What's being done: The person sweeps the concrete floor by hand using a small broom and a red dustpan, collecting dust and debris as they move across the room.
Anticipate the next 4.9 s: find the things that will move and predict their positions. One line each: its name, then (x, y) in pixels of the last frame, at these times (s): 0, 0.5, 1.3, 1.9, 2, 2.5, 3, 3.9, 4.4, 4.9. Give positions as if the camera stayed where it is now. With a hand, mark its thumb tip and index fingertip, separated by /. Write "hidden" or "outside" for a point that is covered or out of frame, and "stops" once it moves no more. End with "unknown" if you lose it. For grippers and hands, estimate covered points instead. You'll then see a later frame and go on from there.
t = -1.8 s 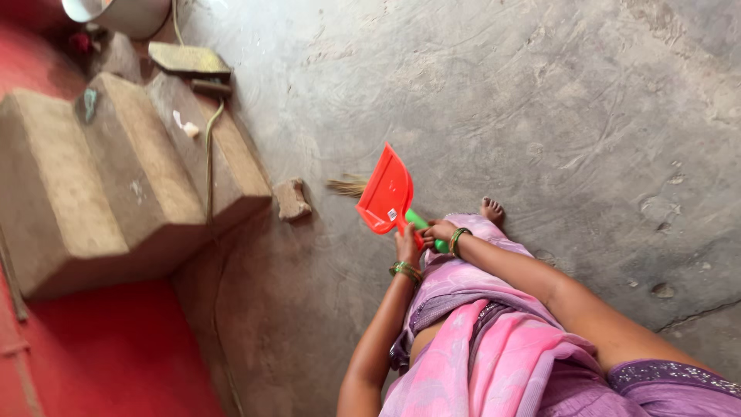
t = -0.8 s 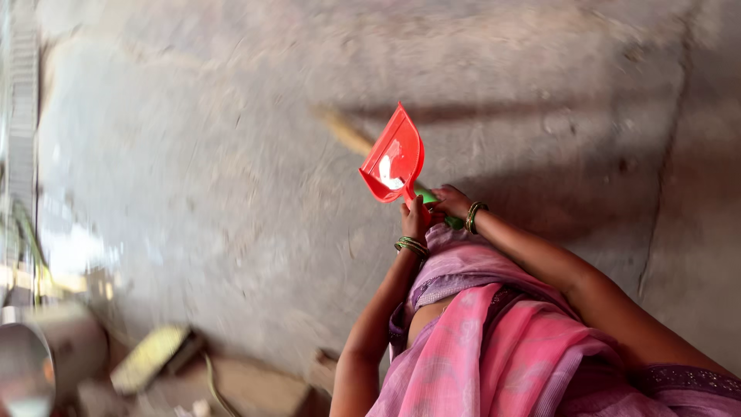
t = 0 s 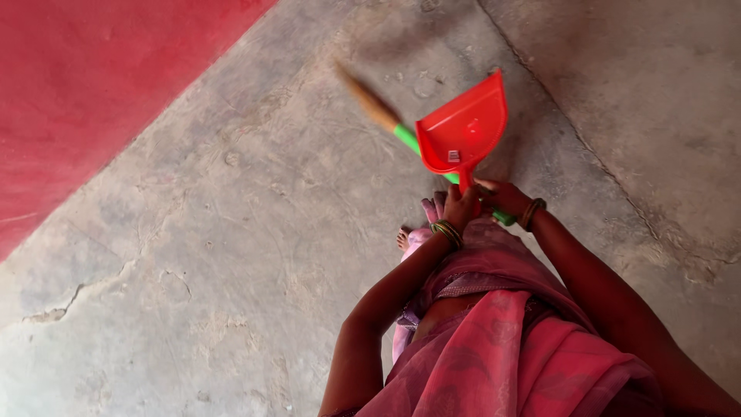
red plastic dustpan: (463, 130) (472, 140) (453, 58) (417, 7) outside outside outside outside outside outside
grass broom with green handle: (401, 131) (428, 164) (374, 96) outside outside (292, 32) outside outside outside outside
left hand: (477, 190)/(478, 187) (502, 195)/(491, 170) (464, 109)/(455, 116) (420, 55)/(411, 69) (413, 43)/(401, 55) (355, 28)/(351, 40) outside outside outside outside
right hand: (477, 194)/(472, 181) (483, 179)/(477, 183) (459, 125)/(451, 122) (418, 66)/(416, 74) (409, 53)/(410, 51) (353, 50)/(348, 56) outside outside outside outside

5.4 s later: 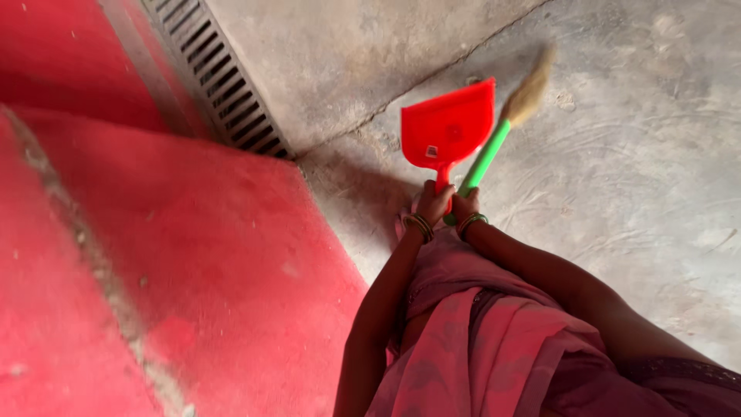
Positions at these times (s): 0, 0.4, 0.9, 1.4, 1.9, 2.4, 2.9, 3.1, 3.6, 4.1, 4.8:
red plastic dustpan: (447, 127) (398, 131) (401, 78) (493, 46) (395, 24) outside outside outside outside outside outside
grass broom with green handle: (505, 125) (377, 107) (409, 22) (534, 11) (334, 29) outside outside outside outside outside outside
left hand: (450, 188)/(440, 191) (423, 168)/(420, 182) (418, 131)/(416, 136) (480, 98)/(462, 106) (399, 73)/(403, 78) (471, 22)/(463, 38) outside outside outside outside outside
right hand: (453, 191)/(461, 186) (416, 177)/(413, 164) (423, 138)/(433, 114) (467, 103)/(474, 108) (398, 86)/(394, 81) (465, 36)/(485, 37) outside outside outside outside outside

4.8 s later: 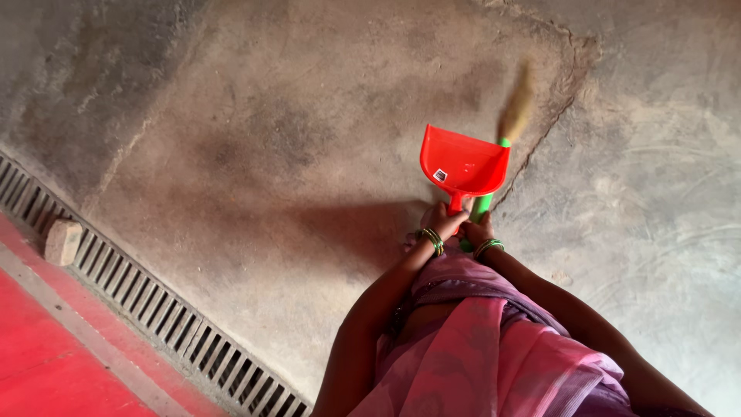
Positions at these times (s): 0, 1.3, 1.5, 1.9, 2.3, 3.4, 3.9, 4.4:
red plastic dustpan: (463, 164) (515, 44) (482, 65) (441, 47) outside outside outside outside
grass broom with green handle: (506, 141) (553, 13) (454, 42) (387, 48) outside outside outside outside
left hand: (467, 211)/(455, 213) (513, 91)/(496, 100) (493, 95)/(486, 109) (461, 79)/(456, 91) (473, 33)/(462, 50) outside outside outside
right hand: (477, 199)/(450, 211) (499, 100)/(508, 97) (483, 109)/(476, 101) (457, 93)/(451, 83) (469, 48)/(475, 43) outside outside outside

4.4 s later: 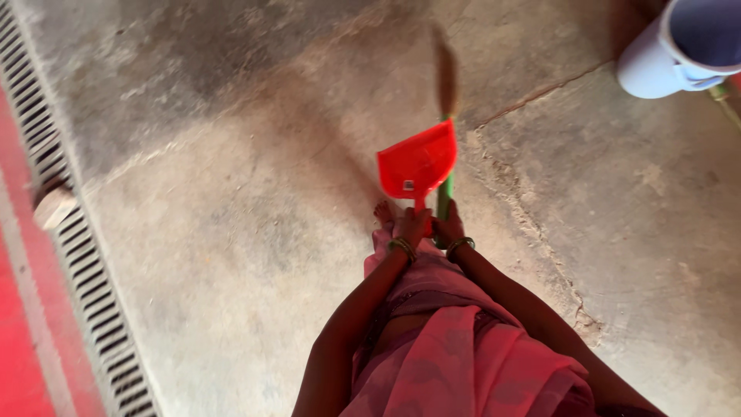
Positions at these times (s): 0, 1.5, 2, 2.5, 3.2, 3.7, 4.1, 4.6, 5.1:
red plastic dustpan: (418, 162) (443, 50) (386, 4) outside outside outside outside outside outside
grass broom with green handle: (448, 118) (490, 28) outside outside outside outside outside outside outside
left hand: (430, 217)/(431, 206) (447, 83)/(433, 84) (407, 39)/(402, 55) outside/(465, 14) outside/(411, 14) outside outside outside outside
right hand: (428, 215)/(447, 196) (421, 114)/(424, 105) (409, 59)/(414, 48) (466, 3)/outside (412, 17)/(413, 10) outside outside outside outside

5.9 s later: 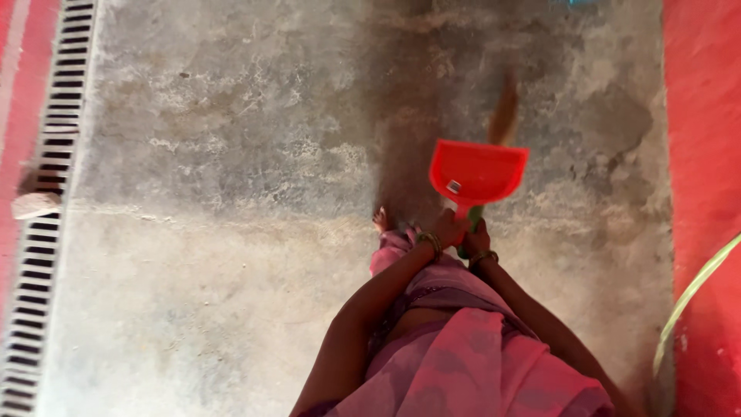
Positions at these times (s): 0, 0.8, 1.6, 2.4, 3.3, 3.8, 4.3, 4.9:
red plastic dustpan: (476, 174) (381, 116) (383, 29) (326, 11) (233, 52) outside (200, 9) (186, 12)
grass broom with green handle: (494, 141) (317, 98) (421, 14) outside (188, 79) (277, 14) (174, 28) (164, 2)
left hand: (475, 219)/(462, 223) (387, 157)/(380, 155) (396, 60)/(396, 71) (350, 42)/(350, 61) (261, 73)/(265, 89) (268, 20)/(265, 36) (232, 15)/(239, 34) (230, 15)/(221, 41)
right hand: (458, 221)/(470, 214) (371, 158)/(372, 147) (383, 73)/(385, 82) (350, 56)/(357, 64) (278, 94)/(275, 93) (259, 44)/(259, 42) (235, 36)/(236, 39) (238, 39)/(239, 47)

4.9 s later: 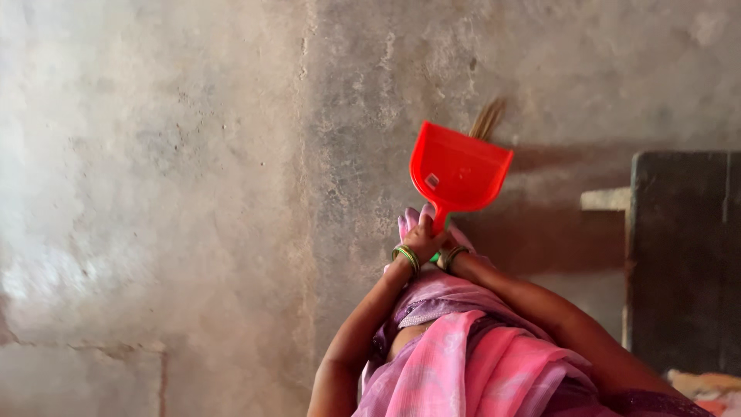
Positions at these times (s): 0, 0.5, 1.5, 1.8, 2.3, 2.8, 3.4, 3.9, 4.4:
red plastic dustpan: (457, 170) (427, 168) (522, 78) (506, 67) (517, 40) outside outside outside outside
grass broom with green handle: (478, 134) (354, 154) (473, 55) (400, 92) (436, 62) outside outside outside outside
left hand: (447, 233)/(428, 210) (436, 229)/(424, 225) (533, 138)/(511, 137) (519, 132)/(492, 131) (520, 84)/(498, 92) (528, 17)/(506, 23) outside outside outside
right hand: (430, 229)/(428, 222) (423, 227)/(416, 219) (508, 141)/(504, 137) (491, 140)/(483, 137) (493, 91)/(488, 94) (499, 27)/(503, 14) outside outside outside

